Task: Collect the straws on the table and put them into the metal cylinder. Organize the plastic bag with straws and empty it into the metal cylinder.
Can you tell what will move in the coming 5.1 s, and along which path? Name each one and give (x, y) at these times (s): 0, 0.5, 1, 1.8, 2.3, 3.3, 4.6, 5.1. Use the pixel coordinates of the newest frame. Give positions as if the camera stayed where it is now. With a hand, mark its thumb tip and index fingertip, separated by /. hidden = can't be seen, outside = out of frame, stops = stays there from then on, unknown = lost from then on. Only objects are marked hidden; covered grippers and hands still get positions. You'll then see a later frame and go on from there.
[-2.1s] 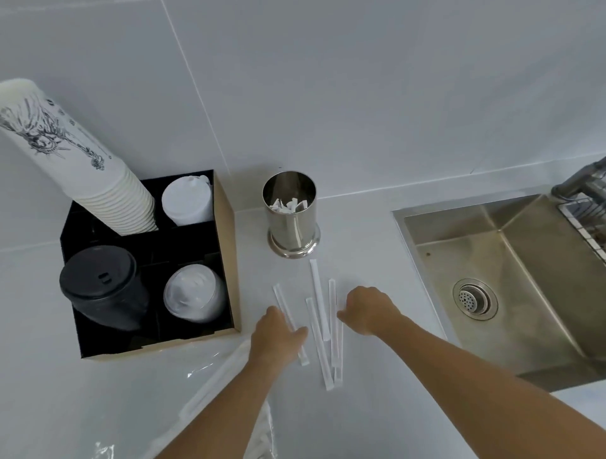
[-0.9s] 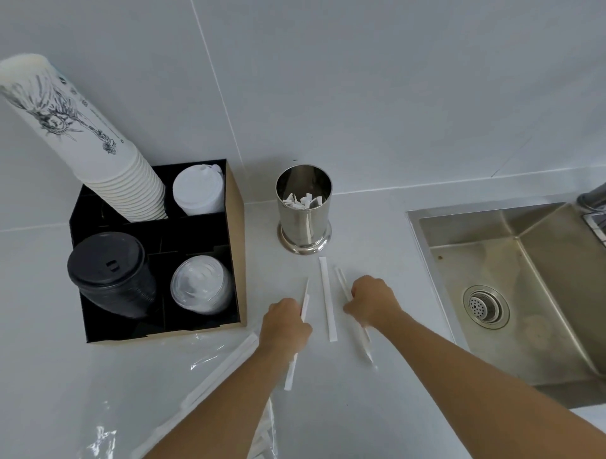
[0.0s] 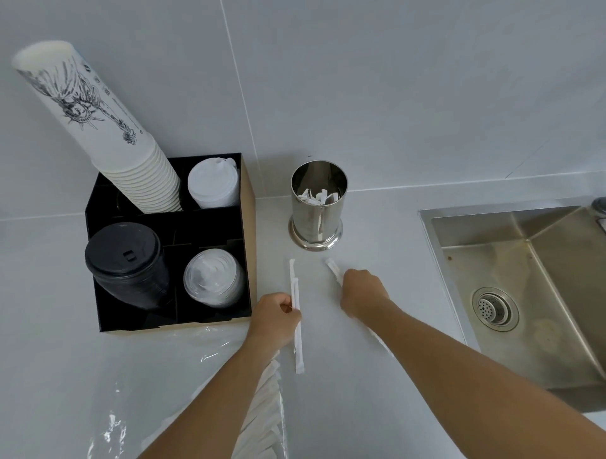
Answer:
small bunch of paper-wrapped straws: (296, 316) (303, 306) (307, 293) (299, 273) (275, 174) hidden hidden hidden
small bunch of paper-wrapped straws: (358, 305) (374, 301) (393, 291) (402, 245) (393, 145) hidden hidden hidden
left hand: (295, 314)/(296, 318) (305, 303)/(305, 308) (313, 296)/(318, 294) (306, 273)/(312, 276) (290, 174)/(293, 173) (309, 195)/(309, 195) outside (81, 447)/(85, 454)
right hand: (355, 303)/(351, 291) (366, 291)/(368, 290) (378, 287)/(381, 290) (385, 247)/(383, 252) (371, 153)/(369, 157) (325, 193)/(324, 204) (304, 344)/(298, 349) (272, 401)/(270, 402)

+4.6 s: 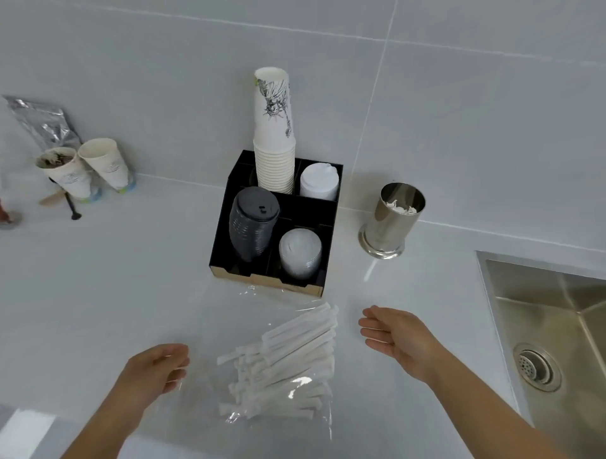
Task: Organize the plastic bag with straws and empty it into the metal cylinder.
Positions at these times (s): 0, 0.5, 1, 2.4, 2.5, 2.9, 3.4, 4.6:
clear plastic bag: (267, 364) (267, 364) (281, 365) (373, 401) (381, 404) (401, 412) (404, 434) (403, 437)
large bundle of paper-wrapped straws: (286, 362) (286, 362) (300, 372) (415, 404) (420, 408) (447, 410) (447, 428) (456, 427)
left hand: (187, 356)/(190, 356) (178, 343)/(178, 350) (187, 330)/(182, 348) (330, 375)/(326, 366) (330, 369)/(326, 358) (332, 331)/(337, 326) (344, 309)/(349, 305) (334, 316)/(344, 312)
right hand: (371, 310)/(362, 316) (329, 355)/(325, 357) (329, 366)/(329, 375) (486, 410)/(489, 391) (481, 418)/(494, 395) (378, 387)/(386, 361) (344, 371)/(353, 353) (344, 362)/(363, 339)

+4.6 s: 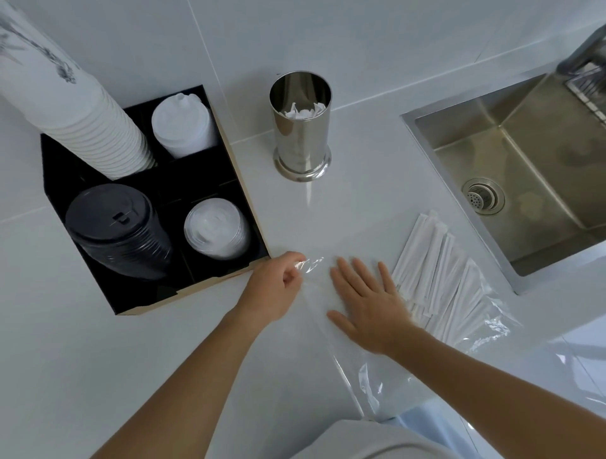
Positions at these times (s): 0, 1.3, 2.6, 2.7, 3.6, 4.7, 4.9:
large bundle of paper-wrapped straws: (441, 282) (446, 284) (442, 283) (442, 282) (433, 302) (443, 305) (442, 305)
left hand: (298, 276)/(306, 265) (305, 301)/(313, 301) (304, 349)/(309, 350) (310, 358)/(324, 338) (301, 380)/(300, 357) (366, 397)/(372, 398) (390, 389)/(394, 388)
right hand: (332, 312)/(338, 275) (358, 346)/(366, 307) (379, 339)/(375, 305) (380, 338)/(376, 305) (388, 264)/(371, 247) (384, 237)/(398, 243) (391, 233)/(397, 238)

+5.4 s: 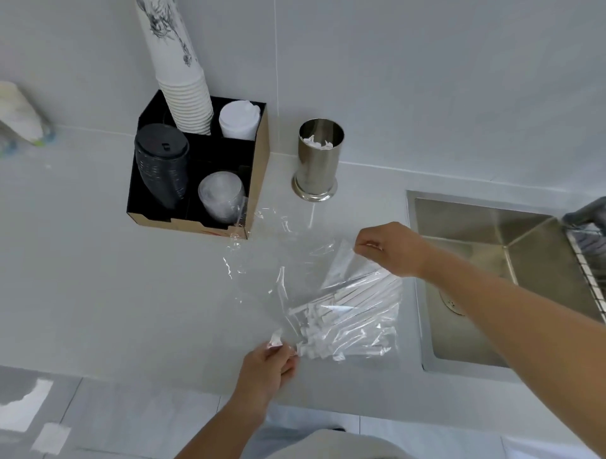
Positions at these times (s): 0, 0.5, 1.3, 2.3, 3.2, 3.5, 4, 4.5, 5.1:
clear plastic bag: (317, 289) (321, 255) (343, 138) (365, 125) (403, 110) (412, 104) (412, 90) (409, 73) (397, 62)
large bundle of paper-wrapped straws: (348, 314) (352, 282) (368, 183) (360, 180) (392, 156) (416, 156) (430, 146) (427, 133) (422, 117)
left hand: (290, 348)/(295, 354) (281, 300)/(287, 304) (281, 172)/(310, 171) (356, 200)/(358, 175) (348, 127)/(384, 136) (346, 122)/(393, 119) (363, 134)/(376, 125) (356, 138)/(368, 134) (352, 119)/(382, 113)
right hand: (357, 247)/(363, 253) (381, 212)/(385, 221) outside/(422, 32) (465, 97)/(455, 92) (544, 79)/(572, 34) (547, 75)/(530, 90) outside/(530, 12) outside outside

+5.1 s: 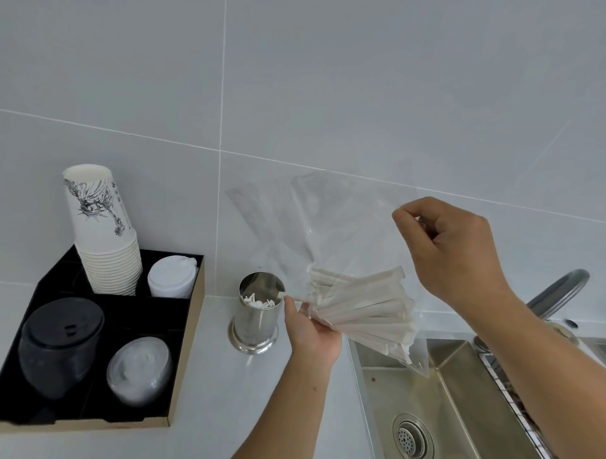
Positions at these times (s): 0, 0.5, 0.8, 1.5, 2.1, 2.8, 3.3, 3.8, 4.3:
clear plastic bag: (331, 260) (327, 256) (326, 248) (317, 233) (308, 226) (291, 218) (301, 212) (304, 213) (301, 222)
large bundle of paper-wrapped straws: (360, 310) (342, 306) (333, 304) (305, 290) (287, 287) (281, 279) (270, 285) (269, 285) (265, 285)
left hand: (293, 290)/(319, 284) (284, 292)/(313, 281) (287, 291)/(313, 280) (286, 283)/(300, 273) (284, 279)/(297, 275) (279, 276)/(288, 267) (280, 279)/(293, 277) (287, 284)/(295, 283) (279, 283)/(288, 283)
right hand: (397, 210)/(391, 224) (388, 202)/(383, 217) (389, 201)/(384, 216) (363, 176)/(361, 191) (340, 161)/(338, 173) (331, 182)/(327, 191) (323, 156)/(318, 165) (329, 160)/(327, 171) (322, 175)/(318, 184)

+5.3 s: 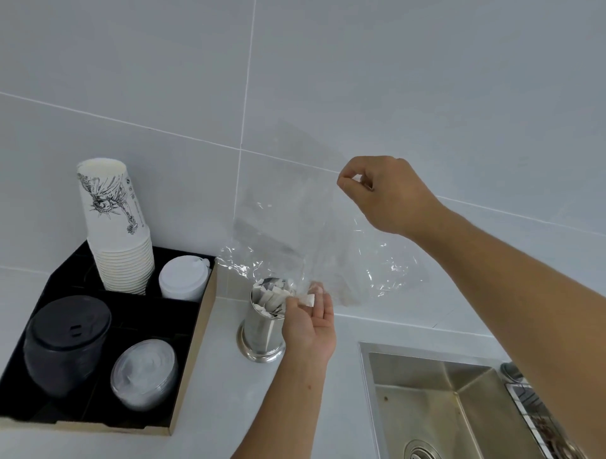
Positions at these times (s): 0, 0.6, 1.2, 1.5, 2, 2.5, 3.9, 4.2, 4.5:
clear plastic bag: (317, 230) (341, 204) (354, 208) (374, 199) (366, 207) (365, 211) outside (588, 454) outside
left hand: (306, 297)/(309, 290) (297, 306)/(319, 301) (304, 310)/(325, 309) (308, 308)/(327, 303) (326, 299)/(330, 296) (310, 297)/(328, 296) (389, 452)/(387, 450) outside outside
right hand: (346, 177)/(341, 187) (383, 134)/(375, 149) (407, 131)/(399, 146) (430, 118)/(420, 137) (420, 143)/(411, 158) (416, 144)/(407, 159) outside outside (569, 446)/outside

